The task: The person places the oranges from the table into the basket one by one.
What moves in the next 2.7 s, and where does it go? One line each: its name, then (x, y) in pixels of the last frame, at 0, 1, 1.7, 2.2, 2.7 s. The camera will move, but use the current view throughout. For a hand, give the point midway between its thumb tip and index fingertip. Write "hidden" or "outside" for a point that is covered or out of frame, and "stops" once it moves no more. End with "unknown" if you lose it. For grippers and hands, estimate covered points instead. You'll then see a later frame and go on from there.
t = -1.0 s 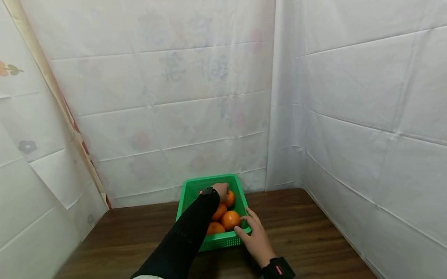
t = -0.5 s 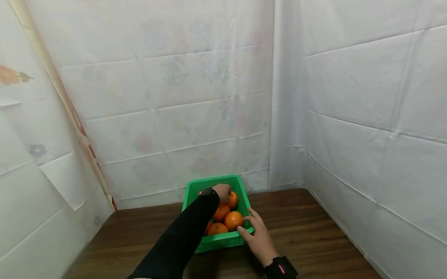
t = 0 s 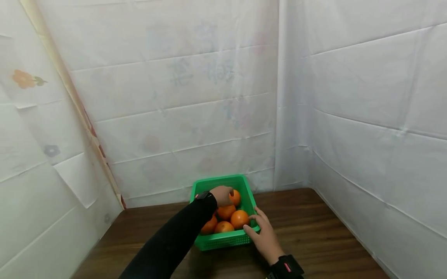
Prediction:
left hand: (228, 200) (202, 202) (197, 217) (197, 222) (197, 223)

